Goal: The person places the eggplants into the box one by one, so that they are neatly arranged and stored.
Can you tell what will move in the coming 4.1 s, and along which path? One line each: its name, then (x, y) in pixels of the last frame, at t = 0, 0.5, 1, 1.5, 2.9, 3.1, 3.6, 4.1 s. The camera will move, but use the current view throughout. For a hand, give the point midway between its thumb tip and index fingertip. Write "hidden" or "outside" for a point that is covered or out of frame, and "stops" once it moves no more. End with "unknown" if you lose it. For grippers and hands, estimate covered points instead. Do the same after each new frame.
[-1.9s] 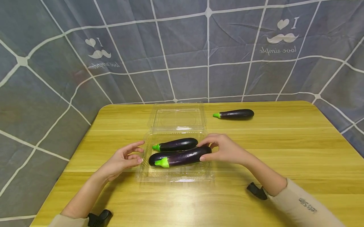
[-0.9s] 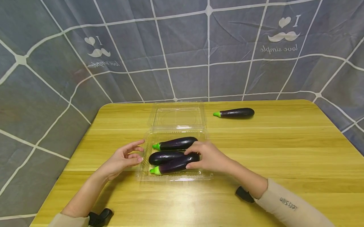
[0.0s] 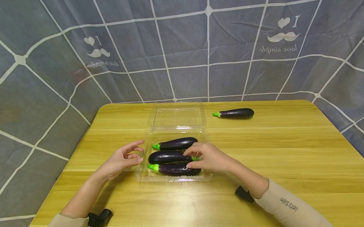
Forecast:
right hand: (183, 162) (193, 151) (206, 140) (217, 133) (244, 118) (245, 116) (245, 112) (242, 109)

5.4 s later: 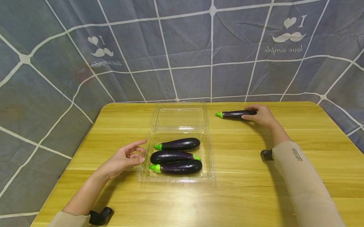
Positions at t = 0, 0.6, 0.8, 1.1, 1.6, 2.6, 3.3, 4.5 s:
purple eggplant with green stem: (237, 115) (237, 115) (237, 115) (237, 116) (238, 117) (238, 120) (235, 123) (217, 133)
right hand: (242, 112) (243, 113) (243, 114) (243, 115) (244, 117) (245, 121) (243, 123) (226, 133)

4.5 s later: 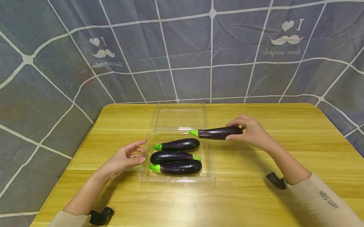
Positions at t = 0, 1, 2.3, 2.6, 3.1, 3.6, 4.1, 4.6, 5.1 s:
purple eggplant with green stem: (217, 133) (201, 137) (179, 144) (177, 145) (174, 145) stops
right hand: (226, 134) (209, 137) (186, 144) (183, 145) (179, 147) (180, 147) (182, 144) (192, 131) (202, 124)

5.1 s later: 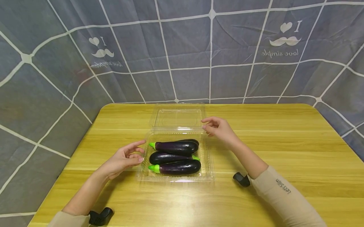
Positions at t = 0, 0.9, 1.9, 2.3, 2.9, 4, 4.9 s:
clear plastic clamshell box: (177, 147) (177, 147) (177, 145) (177, 140) (176, 139) (176, 144) (175, 151)
right hand: (201, 124) (206, 126) (206, 127) (206, 126) (206, 128) (206, 132) (208, 136)

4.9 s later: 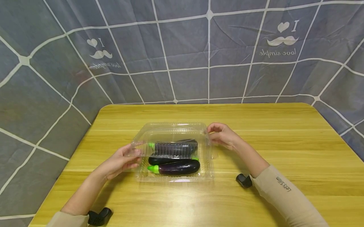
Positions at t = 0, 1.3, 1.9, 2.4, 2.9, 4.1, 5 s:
left hand: (139, 149) (140, 148) (139, 148) (140, 149) (139, 152) (138, 156) (139, 158)
right hand: (207, 136) (207, 138) (206, 137) (208, 135) (209, 141) (208, 157) (207, 157)

